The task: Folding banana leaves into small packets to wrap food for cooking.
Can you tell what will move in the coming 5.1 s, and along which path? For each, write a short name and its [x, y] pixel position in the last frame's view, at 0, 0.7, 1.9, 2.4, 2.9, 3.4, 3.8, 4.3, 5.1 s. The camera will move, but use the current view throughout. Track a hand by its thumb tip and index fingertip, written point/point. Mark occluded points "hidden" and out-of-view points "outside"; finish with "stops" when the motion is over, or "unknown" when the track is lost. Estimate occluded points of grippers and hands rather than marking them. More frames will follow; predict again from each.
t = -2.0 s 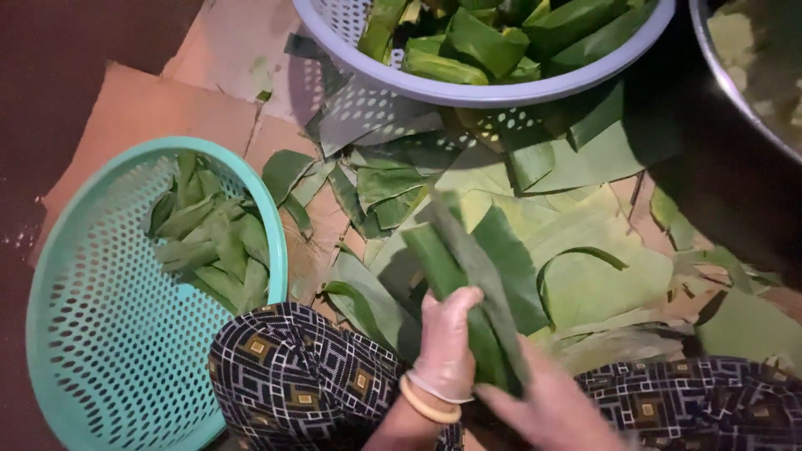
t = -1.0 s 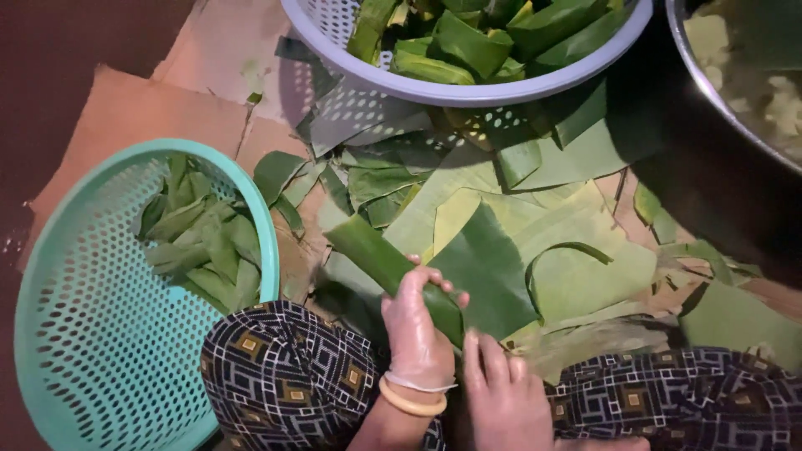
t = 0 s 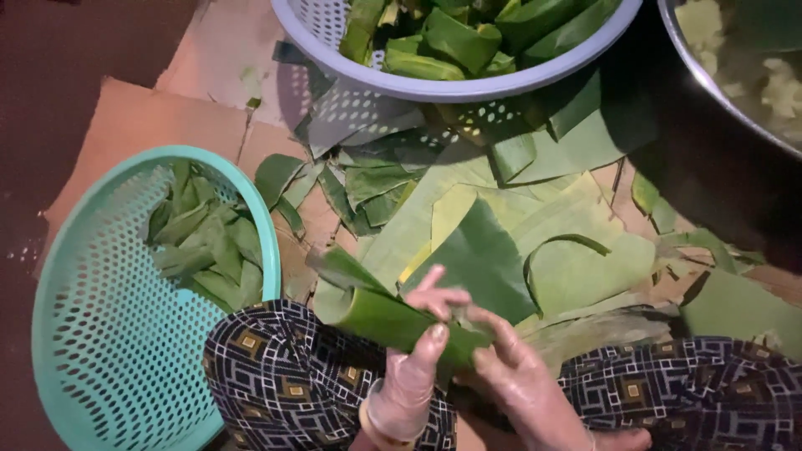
rolled banana leaf packet: [401, 323] [464, 365] [682, 301] [702, 299] [767, 302] [697, 419] [569, 390] [510, 231] [506, 261]
dried grey-brown banana leaf strip: [599, 332] [599, 332] [599, 332] [599, 332] [635, 277] [711, 345] [578, 317] [538, 303] [587, 230]
thin curled green leaf strip: [558, 239] [558, 239] [566, 233] [484, 251] [472, 202] stops
left hand: [446, 327]/[448, 314] [472, 395]/[468, 340] [543, 271]/[525, 272] [481, 265]/[475, 223] [568, 307]/[574, 308] [636, 441]/[644, 442] [460, 285]/[471, 271] [457, 280]/[462, 273] [479, 276]/[508, 221]
right hand: [476, 352]/[461, 323] [515, 373]/[475, 324] [676, 333]/[692, 286] [730, 334]/[687, 275] outside/[781, 302] [713, 438]/[685, 375] [584, 418]/[576, 361] [533, 248]/[535, 233] [531, 264]/[523, 260]

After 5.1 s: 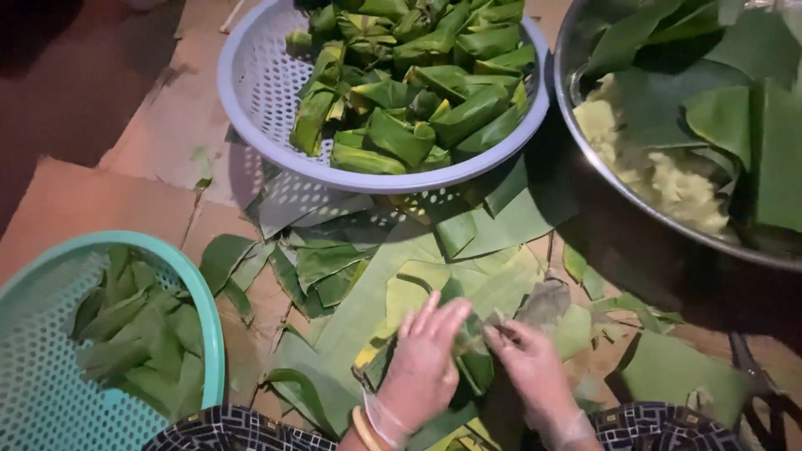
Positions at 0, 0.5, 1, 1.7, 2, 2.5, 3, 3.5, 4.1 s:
rolled banana leaf packet: [469, 341] [465, 333] [459, 380] [460, 391] [454, 401] [474, 429] [555, 330] [562, 347] [478, 403]
dried grey-brown banana leaf strip: [541, 309] [547, 301] [532, 318] [539, 324] [544, 329] [556, 347] [515, 380] [510, 388] [531, 337]
left hand: [443, 361]/[465, 304] [466, 373]/[460, 292] [444, 335]/[462, 358] [453, 332]/[460, 327] [440, 347]/[456, 346] [471, 371]/[489, 369] outside [435, 449]/[486, 440] [425, 408]/[451, 350]
right hand: [493, 341]/[485, 334] [498, 333]/[495, 317] [472, 364]/[477, 346] [477, 371]/[467, 358] [471, 385]/[457, 366] [490, 412]/[478, 408] [595, 344]/[588, 341] [598, 348]/[586, 331] [516, 387]/[507, 390]

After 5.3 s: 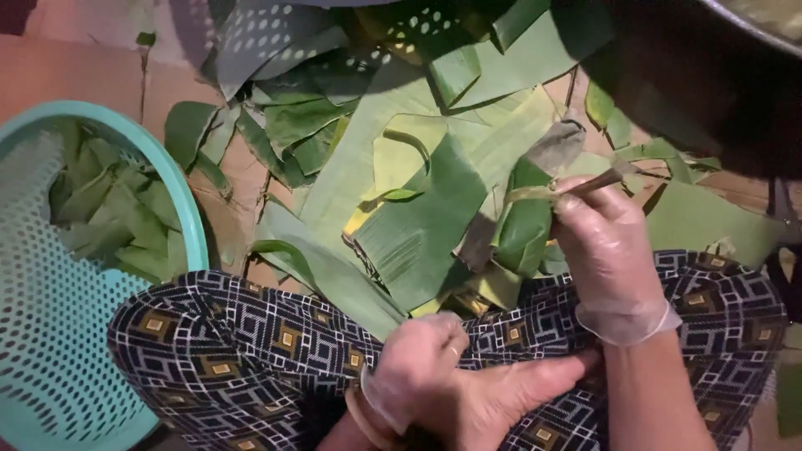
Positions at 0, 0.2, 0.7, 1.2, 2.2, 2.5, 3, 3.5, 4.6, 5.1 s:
rolled banana leaf packet: [525, 219] [524, 220] [516, 216] [507, 214] outside outside stops
dried grey-brown banana leaf strip: [541, 163] [542, 162] [544, 157] [548, 147] [400, 20] outside outside outside [728, 189] [728, 189]
yellow-green banana leaf sheet: [489, 144] [489, 144] [489, 144] [489, 144] [489, 144] [489, 144] [489, 144] [489, 144] [489, 144] [561, 115]
dark green banana leaf piece: [420, 225] [420, 225] [420, 225] [420, 225] [420, 225] [420, 225] [420, 225] [420, 225] [420, 225] [485, 276]
left hand: [461, 343]/[460, 350] [452, 343]/[463, 345] [447, 341]/[462, 337] [443, 336]/[462, 319] outside [286, 6]/outside [315, 15]/outside outside [386, 122]/[372, 67] [425, 150]/[418, 121]
right hand: [564, 205]/[556, 191] [562, 205]/[557, 191] [554, 203]/[548, 191] [546, 202]/[538, 190] [541, 192]/[522, 182] [516, 152]/[505, 144] [370, 37]/outside [402, 0]/outside [738, 280]/[743, 260] [573, 256]/[582, 218]

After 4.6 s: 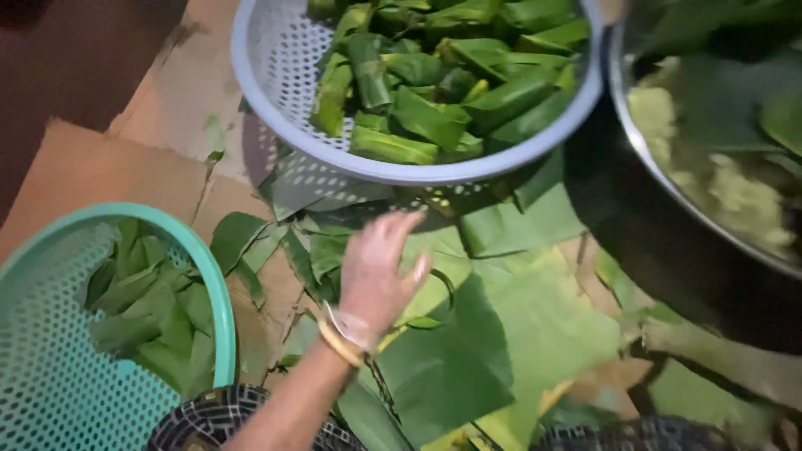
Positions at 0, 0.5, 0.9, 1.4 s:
yellow-green banana leaf sheet: [539, 319] [611, 346] [462, 328] [451, 334]
dark green banana leaf piece: [445, 363] outside hidden hidden
left hand: [425, 257]/[419, 213] [498, 368]/[497, 350] [352, 316]/[353, 298] [382, 347]/[381, 325]
right hand: [763, 436]/[765, 413] [595, 402]/[603, 362] [628, 427]/[630, 386] [531, 348]/[542, 305]

